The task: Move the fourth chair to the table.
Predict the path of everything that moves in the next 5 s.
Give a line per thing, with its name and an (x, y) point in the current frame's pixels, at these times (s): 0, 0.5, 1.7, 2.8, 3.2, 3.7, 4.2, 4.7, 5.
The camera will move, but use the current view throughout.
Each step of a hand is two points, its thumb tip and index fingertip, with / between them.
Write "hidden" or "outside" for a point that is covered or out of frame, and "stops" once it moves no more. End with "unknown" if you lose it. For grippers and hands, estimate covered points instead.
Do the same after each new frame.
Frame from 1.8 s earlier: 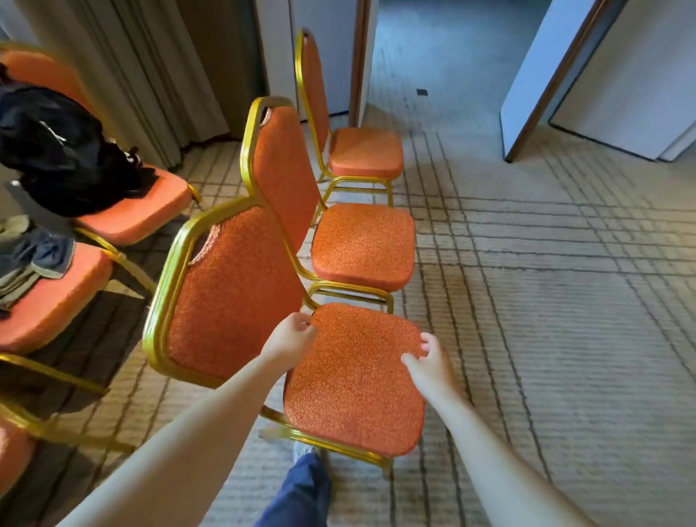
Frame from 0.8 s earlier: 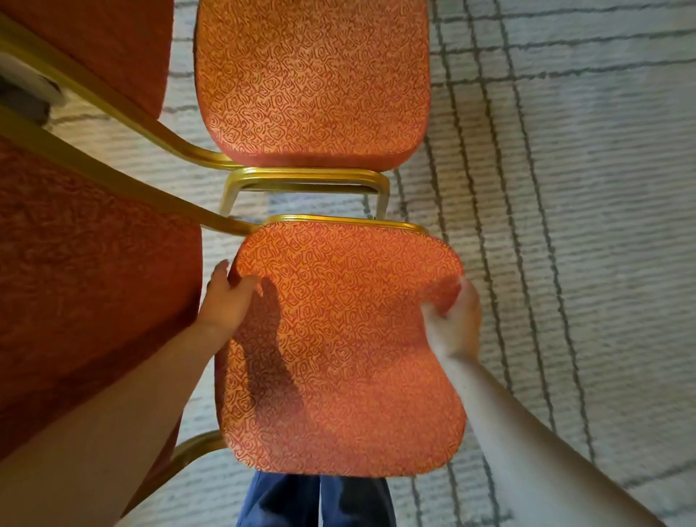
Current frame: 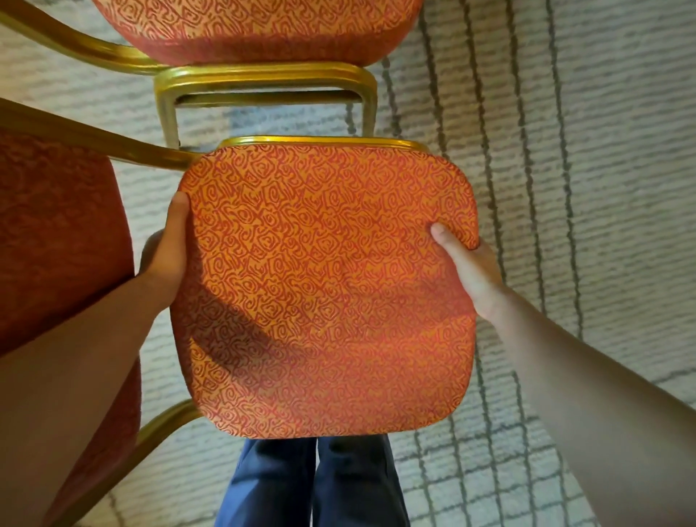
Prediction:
orange banquet chair with gold frame: (285, 291) (288, 294) hidden outside outside outside outside outside outside

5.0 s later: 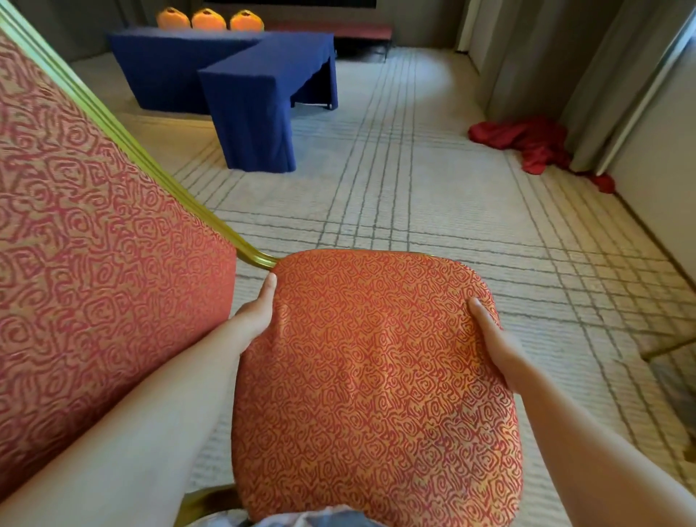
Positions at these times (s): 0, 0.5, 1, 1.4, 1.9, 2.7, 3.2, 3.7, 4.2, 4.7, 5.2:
orange banquet chair with gold frame: (328, 380) (359, 233) (388, 157) (397, 126) (416, 94) (405, 62) (402, 54) (403, 41) (393, 34) (373, 31) (364, 32)
left hand: (273, 271)/(269, 311) (325, 165)/(319, 209) (363, 104)/(353, 135) (379, 82)/(371, 114) (397, 66)/(392, 89) (390, 37)/(383, 60) (385, 33)/(380, 56) (386, 21)/(383, 39) (378, 19)/(376, 33) (354, 17)/(353, 34) (352, 23)/(354, 41)
right hand: (472, 298)/(468, 328) (454, 175)/(456, 210) (460, 113)/(461, 149) (456, 90)/(457, 121) (463, 60)/(466, 86) (441, 35)/(443, 58) (430, 28)/(433, 48) (427, 20)/(429, 34) (414, 15)/(418, 28) (382, 10)/(384, 23) (350, 13)/(349, 26)

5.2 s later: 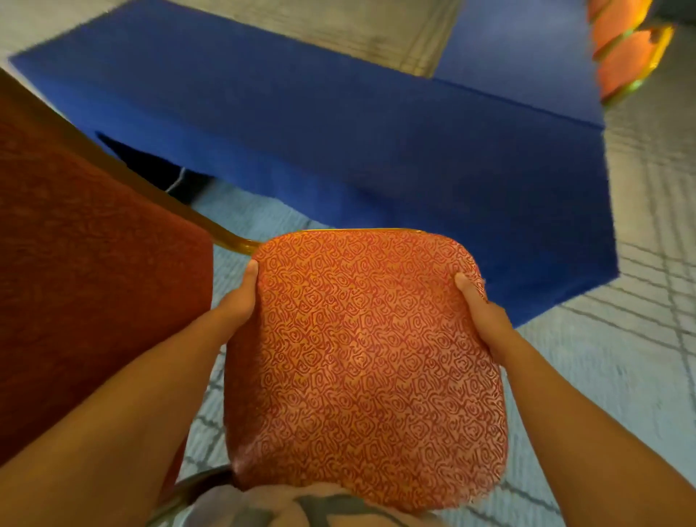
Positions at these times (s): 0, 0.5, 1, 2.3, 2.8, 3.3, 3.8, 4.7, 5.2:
orange banquet chair with gold frame: (321, 359) (289, 444) outside (391, 492) (380, 484) (361, 474) (363, 457) (359, 469) (359, 469)
left hand: (253, 251)/(258, 290) (128, 454)/(181, 450) outside outside (292, 516)/(317, 519) (275, 504)/(296, 505) (289, 491)/(306, 500) (316, 485)/(320, 500) (356, 517)/outside
right hand: (455, 271)/(459, 300) (349, 283)/(363, 290) (362, 415)/(366, 384) (364, 365)/(387, 371) (355, 373)/(374, 378) (345, 363)/(360, 364) (350, 358)/(362, 361) (373, 386)/(374, 359) (415, 457)/(410, 424)

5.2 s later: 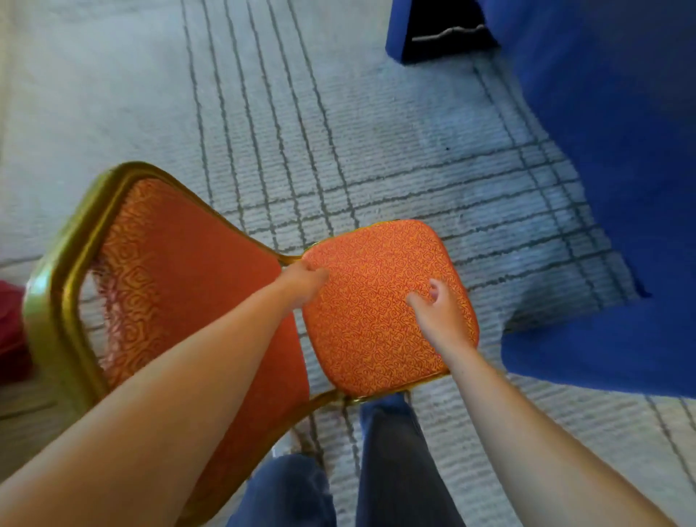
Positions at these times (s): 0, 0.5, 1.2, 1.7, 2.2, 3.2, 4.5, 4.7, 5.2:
orange banquet chair with gold frame: (348, 321) (348, 321) (348, 321) (348, 321) (345, 318) (342, 314) (501, 236) (513, 218) (545, 215)
left hand: (328, 269)/(326, 282) (314, 282)/(304, 274) (319, 265)/(316, 255) (262, 259)/(258, 255) (243, 255)/(245, 247) (234, 256)/(226, 219) (486, 146)/(444, 130) (510, 116)/(472, 97) (582, 110)/(534, 99)
right hand: (407, 295)/(427, 282) (409, 328)/(437, 308) (373, 334)/(408, 333) (279, 377)/(299, 389) (256, 395)/(270, 410) (274, 385)/(259, 409) (531, 281)/(502, 305) (541, 257)/(510, 280) (613, 246)/(585, 274)

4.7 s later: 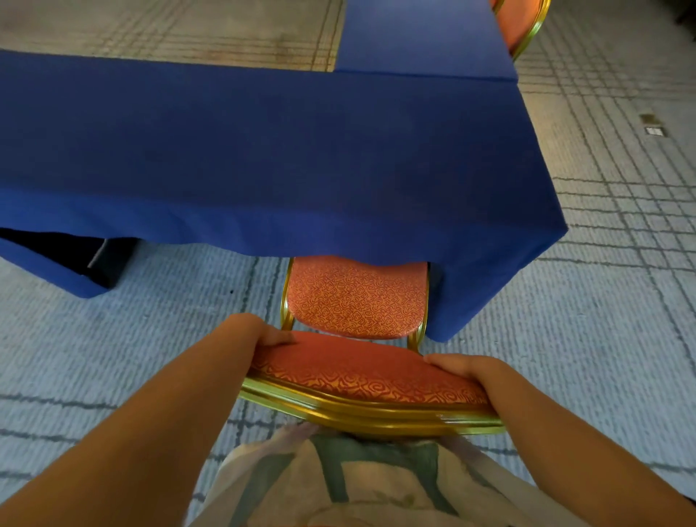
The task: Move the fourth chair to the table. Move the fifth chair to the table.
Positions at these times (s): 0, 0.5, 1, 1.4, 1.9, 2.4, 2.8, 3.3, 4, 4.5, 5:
orange banquet chair with gold frame: (356, 321) (363, 290) (379, 274) (388, 273) (349, 264) (349, 264) (349, 264) hidden hidden hidden hidden
left hand: (300, 335)/(253, 341) (315, 267)/(278, 280) (327, 234)/(300, 246) (338, 234)/(315, 239) (327, 211)/(304, 224) (229, 185)/(198, 197) outside outside outside outside outside
right hand: (419, 355)/(425, 381) (421, 291)/(431, 312) (426, 250)/(429, 261) (438, 250)/(439, 255) (389, 224)/(396, 236) (276, 190)/(287, 186) (33, 173)/(51, 148) outside outside outside outside

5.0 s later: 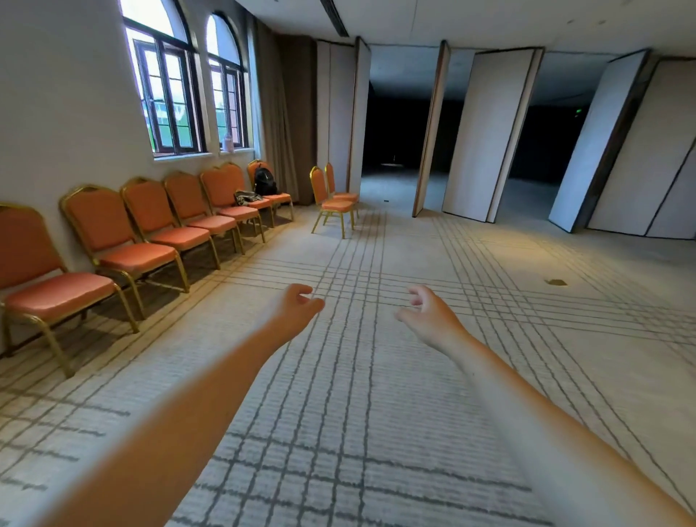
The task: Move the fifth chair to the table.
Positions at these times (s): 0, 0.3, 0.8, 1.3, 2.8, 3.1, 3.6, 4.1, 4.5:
left hand: (323, 297)/(311, 290) (329, 245)/(320, 242) (339, 207)/(333, 206) (342, 183)/(337, 183) (352, 168)/(348, 168) stops
right hand: (392, 307)/(404, 286) (376, 254)/(386, 242) (368, 212)/(376, 206) (364, 187)/(369, 185) (366, 168)/(369, 166) (367, 164)/(370, 162) (367, 165)/(369, 164) (365, 165)/(365, 164) (360, 166)/(360, 165)

